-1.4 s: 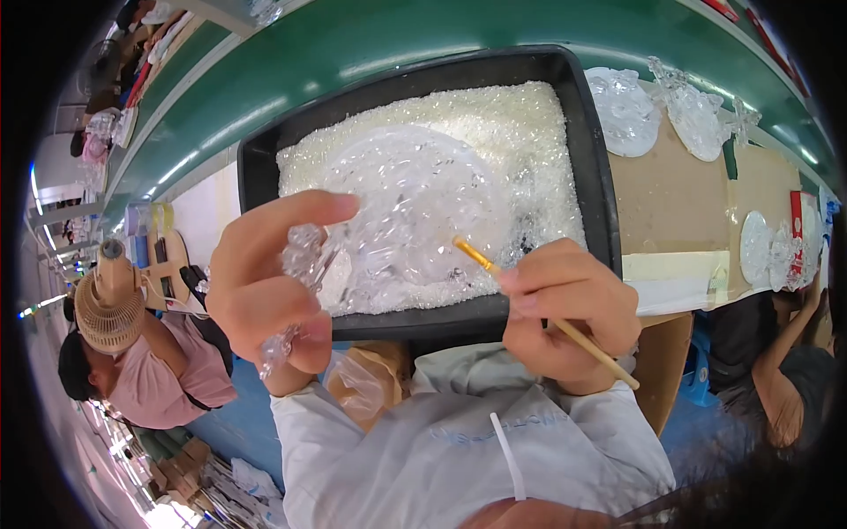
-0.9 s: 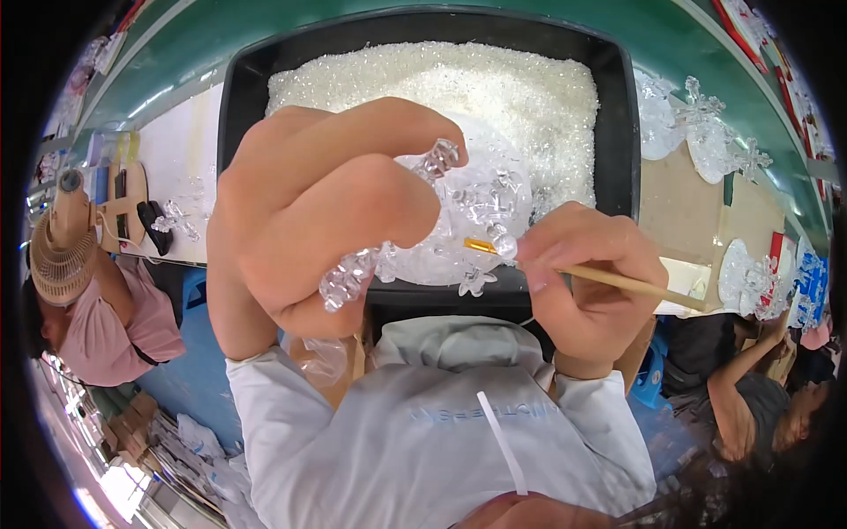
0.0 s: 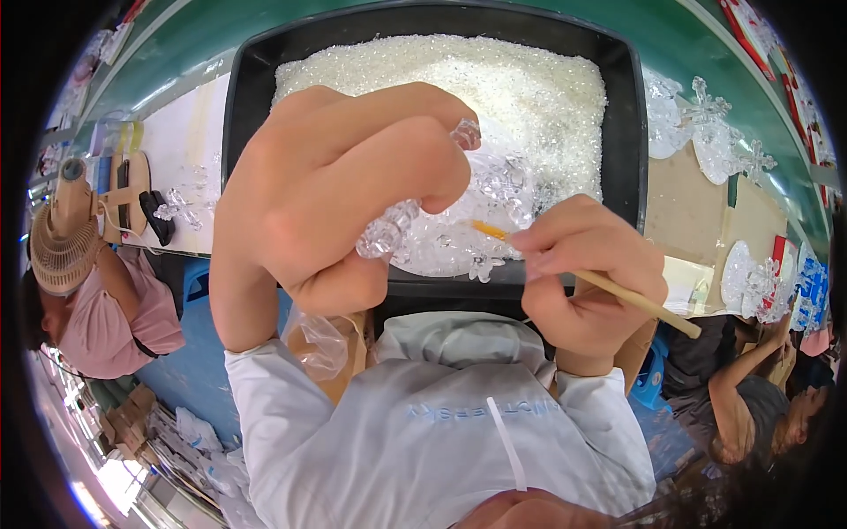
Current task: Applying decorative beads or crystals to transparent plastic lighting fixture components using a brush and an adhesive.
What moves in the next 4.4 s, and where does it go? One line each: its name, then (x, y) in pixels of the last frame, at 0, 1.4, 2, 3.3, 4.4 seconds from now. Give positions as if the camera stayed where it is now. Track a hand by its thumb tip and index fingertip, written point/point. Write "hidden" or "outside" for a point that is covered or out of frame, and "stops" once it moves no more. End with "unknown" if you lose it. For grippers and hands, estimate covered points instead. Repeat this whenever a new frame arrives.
clear plastic figurine ornament on round base: (457, 212) (460, 197) (450, 177) (398, 233) (395, 223)
small wooden paintbrush with gold ferrule: (582, 274) (536, 312) (492, 286) (510, 257) (555, 265)
left hand: (410, 243)/(398, 193) (410, 238)/(393, 189) (410, 204)/(401, 145) (349, 215)/(389, 159) (359, 202)/(383, 149)
right hand: (537, 264)/(540, 263) (488, 292)/(500, 287) (463, 254)/(468, 251) (511, 255)/(530, 260) (560, 281)/(585, 287)

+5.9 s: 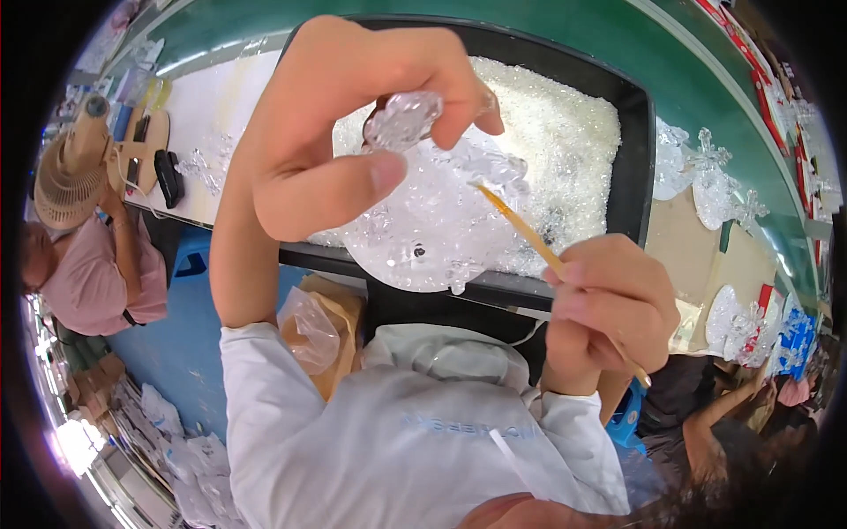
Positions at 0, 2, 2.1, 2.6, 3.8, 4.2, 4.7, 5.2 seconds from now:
clear plastic figurine ornament on round base: (426, 198) (437, 220) (438, 218) (452, 247) (455, 235) (452, 235) (439, 192) (441, 186)
small wooden paintbrush with gold ferrule: (561, 271) (608, 272) (605, 269) (589, 273) (566, 260) (566, 258) (559, 301) (537, 297)
left hand: (392, 183)/(422, 132) (324, 204)/(370, 182) (330, 212)/(376, 190) (369, 359)/(382, 270) (388, 340)/(395, 255) (385, 313)/(395, 249) (357, 174)/(415, 123) (359, 164)/(437, 110)
right hand: (551, 334)/(576, 300) (610, 279)/(619, 272) (603, 274)/(613, 268) (580, 285)/(597, 277) (557, 260)/(562, 262) (560, 256)/(565, 258) (539, 354)/(571, 336) (514, 338)/(545, 326)

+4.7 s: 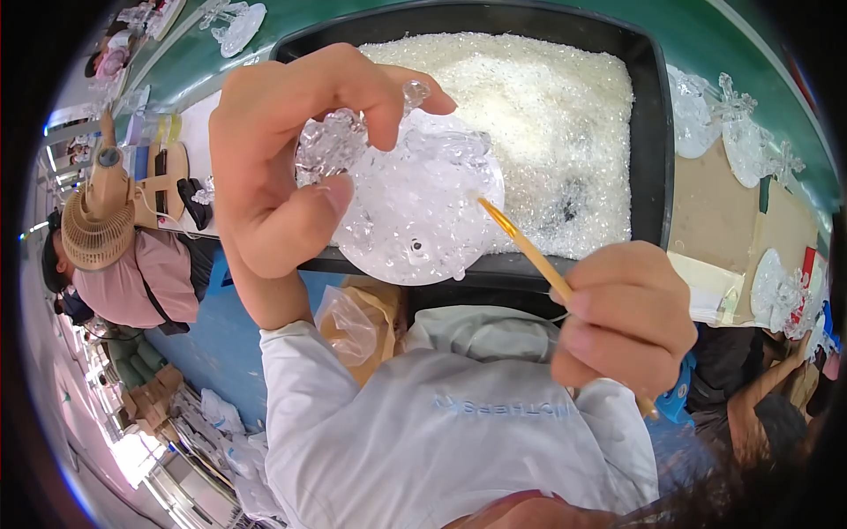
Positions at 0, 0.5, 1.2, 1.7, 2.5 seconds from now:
small wooden paintbrush with gold ferrule: (565, 291) (544, 286) (563, 294) (576, 315) (612, 292)
left hand: (324, 191)/(370, 127) (324, 181)/(385, 109) (329, 201)/(337, 147) (309, 212)/(328, 142) (288, 234)/(302, 209)
right hand: (545, 350)/(578, 332) (524, 331)/(552, 320) (540, 338)/(569, 333) (553, 355)/(590, 337) (600, 318)/(624, 318)

